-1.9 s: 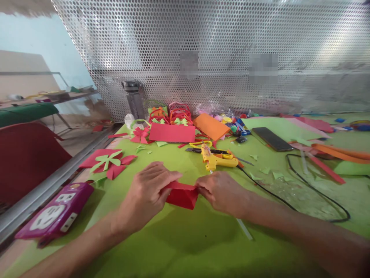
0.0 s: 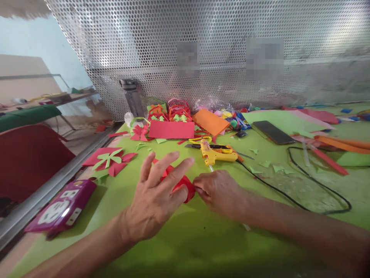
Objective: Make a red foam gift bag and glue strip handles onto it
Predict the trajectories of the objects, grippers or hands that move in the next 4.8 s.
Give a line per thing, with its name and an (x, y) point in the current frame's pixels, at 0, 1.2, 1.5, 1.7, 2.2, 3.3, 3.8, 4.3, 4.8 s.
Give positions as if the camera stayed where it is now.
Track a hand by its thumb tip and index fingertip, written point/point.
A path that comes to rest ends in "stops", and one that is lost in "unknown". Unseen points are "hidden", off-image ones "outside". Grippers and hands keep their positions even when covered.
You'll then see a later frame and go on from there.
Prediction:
red foam gift bag: (180, 184) (179, 185) (179, 185) (181, 188) (186, 195) (175, 184) (177, 183) (175, 188) (177, 193)
left hand: (183, 186)/(183, 194) (182, 183)/(184, 193) (180, 183)/(184, 193) (180, 182)/(184, 194) (181, 188)/(180, 199) (164, 178)/(169, 186) (168, 178)/(177, 182) (169, 178)/(174, 188) (174, 185)/(178, 191)
right hand: (201, 189)/(200, 195) (199, 189)/(198, 193) (197, 187)/(196, 192) (196, 189)/(194, 194) (200, 195)/(190, 197) (186, 187)/(185, 178) (188, 184)/(186, 181) (186, 191)/(184, 183) (194, 193)/(184, 195)

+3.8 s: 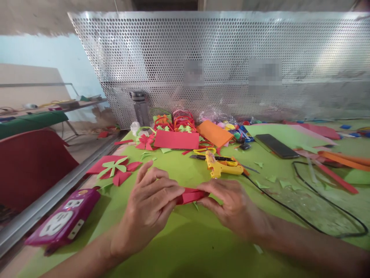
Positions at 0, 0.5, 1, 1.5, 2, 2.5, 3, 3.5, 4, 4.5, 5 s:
red foam gift bag: (187, 196) (185, 202) (187, 207) (184, 196) (188, 189) (189, 189) (189, 195) (190, 196) (176, 203) (183, 206) (189, 212)
left hand: (179, 191)/(188, 195) (180, 191)/(184, 201) (184, 199)/(188, 205) (173, 194)/(178, 205) (176, 192)/(181, 202) (176, 195)/(182, 204) (178, 199)/(182, 205) (181, 206)/(185, 208) (172, 178)/(171, 188) (177, 185)/(177, 193) (189, 192)/(181, 206)
right hand: (198, 198)/(196, 194) (196, 205)/(193, 196) (204, 207)/(194, 209) (194, 227)/(200, 221) (189, 200)/(196, 210) (191, 201)/(201, 210) (202, 200)/(197, 206) (197, 210)/(199, 216) (199, 218)/(186, 210) (197, 206)/(189, 195) (202, 200)/(197, 196)

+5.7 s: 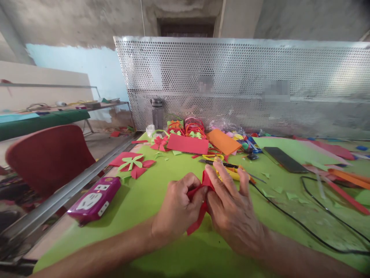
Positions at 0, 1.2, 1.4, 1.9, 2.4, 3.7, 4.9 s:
red foam gift bag: (202, 199) (203, 187) (203, 187) (202, 185) (204, 191) stops
left hand: (203, 187)/(196, 198) (202, 187)/(198, 196) (200, 188)/(199, 197) (193, 186)/(195, 193) (193, 190)/(201, 197) (191, 189)/(202, 196) (188, 186)/(198, 192)
right hand: (212, 195)/(206, 191) (209, 198)/(202, 194) (208, 197)/(202, 197) (217, 196)/(212, 189) (207, 201)/(204, 187) (211, 212)/(205, 191) (212, 205)/(207, 192)

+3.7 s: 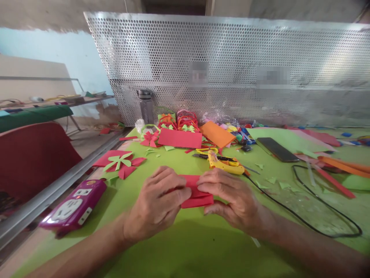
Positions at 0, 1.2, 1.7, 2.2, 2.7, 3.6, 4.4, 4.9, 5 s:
left hand: (180, 191)/(193, 198) (177, 186)/(189, 193) (178, 186)/(190, 194) (180, 187)/(192, 196) (187, 191)/(198, 199) (191, 200)/(199, 208) (190, 201)/(199, 211) (187, 200)/(198, 210) (185, 200)/(198, 210)
right hand: (203, 216)/(196, 192) (204, 208)/(199, 193) (205, 201)/(207, 200) (204, 200)/(205, 199) (198, 207)/(196, 197) (204, 200)/(200, 206) (203, 204)/(198, 208) (205, 203)/(200, 205) (207, 202)/(201, 206)

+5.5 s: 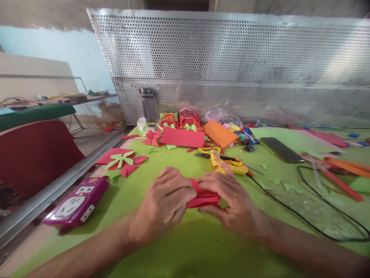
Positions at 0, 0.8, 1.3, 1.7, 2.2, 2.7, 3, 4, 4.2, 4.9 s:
red foam gift bag: (199, 194) (196, 188) (195, 188) (195, 188) (195, 186) (192, 184) (190, 173) (193, 161) stops
left hand: (186, 191)/(198, 200) (184, 188)/(194, 192) (192, 194)/(197, 202) (191, 192)/(198, 200) (189, 187)/(197, 194) (187, 180)/(192, 180) (182, 174)/(182, 161) (182, 173)/(182, 172) stops
right hand: (199, 209)/(199, 192) (207, 199)/(204, 193) (203, 202)/(198, 197) (204, 202)/(198, 196) (206, 196)/(199, 192) (207, 184)/(202, 181) (210, 174)/(206, 174) (209, 172)/(207, 172) (209, 173)/(208, 177) (208, 179)/(207, 165)

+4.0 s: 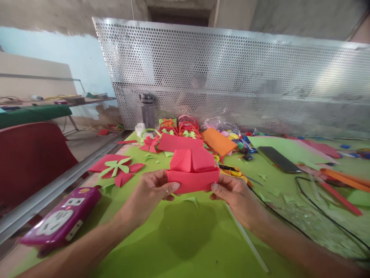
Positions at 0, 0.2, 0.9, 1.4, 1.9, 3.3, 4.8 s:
red foam gift bag: (193, 171) (192, 172) (192, 170) (193, 172) (194, 175) (191, 179) (188, 177)
left hand: (181, 185)/(181, 184) (181, 185)/(179, 184) (182, 184)/(181, 184) (181, 184)/(180, 182) (182, 185)/(181, 181) (184, 187)/(184, 184) (185, 184)/(175, 162)
right hand: (210, 185)/(206, 184) (209, 186)/(208, 189) (208, 192)/(207, 176) (212, 189)/(211, 180) (209, 193)/(216, 194) (206, 197)/(217, 197) (209, 184)/(212, 168)

